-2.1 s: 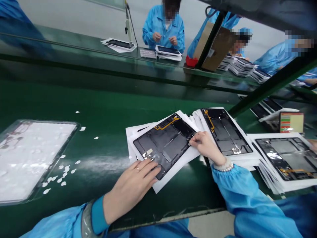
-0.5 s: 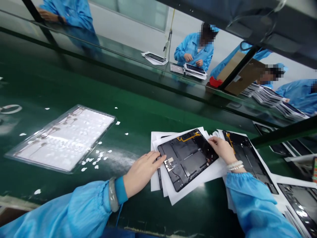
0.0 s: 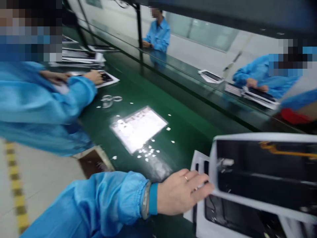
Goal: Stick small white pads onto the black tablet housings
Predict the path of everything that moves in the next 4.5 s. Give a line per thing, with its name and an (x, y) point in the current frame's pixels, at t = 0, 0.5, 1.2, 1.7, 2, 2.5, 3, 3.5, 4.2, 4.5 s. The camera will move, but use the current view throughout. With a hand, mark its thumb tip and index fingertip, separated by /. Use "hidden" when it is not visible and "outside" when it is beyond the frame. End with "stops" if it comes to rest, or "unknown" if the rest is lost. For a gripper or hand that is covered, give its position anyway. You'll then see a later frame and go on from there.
black tablet housing on white sheet: (222, 150) (217, 125) (197, 111) stops
black tablet housing on white sheet: (243, 218) (243, 218) (243, 218) (243, 218) (243, 218) (243, 218) (243, 218) (248, 203) (241, 198) (241, 200)
small white-backed pad: hidden hidden (142, 138) (140, 139) (140, 136) (139, 138) (169, 149) (258, 211) hidden hidden
left hand: (200, 194)/(210, 187) (120, 129)/(117, 132) (144, 141)/(144, 146) (140, 141)/(139, 138) (139, 138)/(143, 138) (135, 134)/(139, 134) (168, 152)/(168, 156) (205, 215)/(208, 210) (202, 214)/(207, 213) (202, 214)/(208, 214)

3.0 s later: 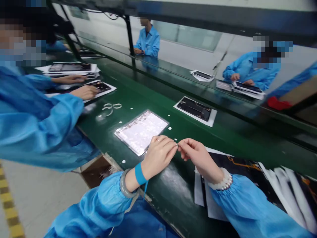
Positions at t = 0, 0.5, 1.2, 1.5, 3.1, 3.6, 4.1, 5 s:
black tablet housing on white sheet: (240, 173) (243, 179) (234, 178) (233, 179) (208, 112) stops
small white-backed pad: (177, 144) (261, 188) hidden hidden hidden hidden hidden hidden
left hand: (176, 147)/(177, 151) (217, 198)/(218, 194) (214, 199)/(217, 198) (213, 198)/(218, 198) (140, 124)/(138, 125) (141, 125)/(140, 129) (140, 132)/(142, 133) (142, 132)/(143, 133)
right hand: (179, 142)/(180, 149) (260, 187)/(258, 193) (264, 204)/(266, 208) (266, 197)/(269, 198) unknown

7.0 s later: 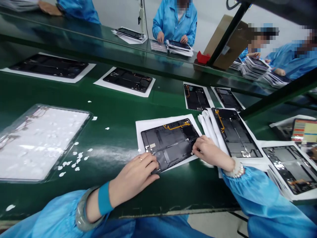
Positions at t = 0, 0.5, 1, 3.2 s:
black tablet housing on white sheet: (171, 143) (170, 144) (172, 144) (132, 78)
left hand: (156, 175)/(156, 170) (156, 174)/(156, 172) (156, 176)/(152, 176) (153, 180)/(156, 172)
right hand: (193, 149)/(195, 154) (191, 150)/(193, 151) (196, 132)/(198, 131) unknown

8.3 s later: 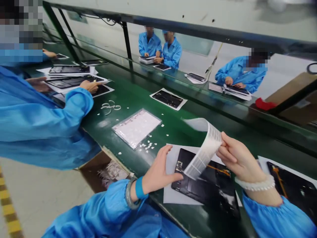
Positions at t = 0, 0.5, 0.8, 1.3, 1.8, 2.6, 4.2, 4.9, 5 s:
black tablet housing on white sheet: (206, 182) (201, 174) stops
sheet of grey square stickers: (204, 149) (191, 160) (198, 159) stops
left hand: (182, 175)/(174, 147) (140, 150)/(141, 145) (136, 144)/(135, 142) (122, 111)/(131, 108) (106, 129)/(119, 123) (115, 155)/(121, 146) (87, 152)/(91, 149) (77, 158)/(86, 151) (70, 160)/(74, 154)
right hand: (221, 129)/(232, 151) (201, 146)/(204, 156) unknown

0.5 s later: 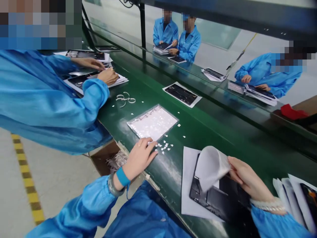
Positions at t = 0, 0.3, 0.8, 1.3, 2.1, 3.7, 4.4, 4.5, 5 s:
sheet of grey square stickers: (212, 169) (220, 169) stops
left hand: (157, 151)/(158, 145) (153, 144)/(151, 141) (137, 105)/(146, 103) (121, 123)/(133, 118) (131, 153)/(136, 144) (100, 143)/(103, 141) (92, 151)/(100, 144) (86, 153)/(90, 146) (147, 142)/(154, 137)

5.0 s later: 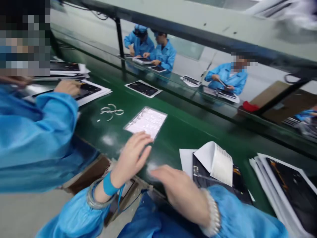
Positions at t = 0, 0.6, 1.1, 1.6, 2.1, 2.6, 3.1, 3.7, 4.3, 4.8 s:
sheet of grey square stickers: (217, 162) (222, 159) (192, 134) (178, 144) (173, 143) stops
small grey square sticker: hidden hidden hidden hidden hidden (180, 151) (179, 150) (208, 164) (200, 174) (199, 173)
left hand: (150, 151)/(156, 144) (222, 157)/(220, 154) (187, 141)/(193, 139) (178, 154)/(178, 144) (182, 154)/(182, 148) (180, 152)/(177, 152) (181, 154)/(178, 153) (199, 176)/(198, 179) (195, 175)/(196, 175) (195, 175)/(196, 175)
right hand: (165, 177)/(150, 173) (233, 161)/(231, 157) (213, 148)/(209, 139) (206, 152)/(203, 147) (181, 155)/(183, 158) (185, 151)/(182, 151) (181, 152)/(181, 153) (211, 161)/(211, 167) (203, 172)/(203, 178) (203, 171)/(203, 178)

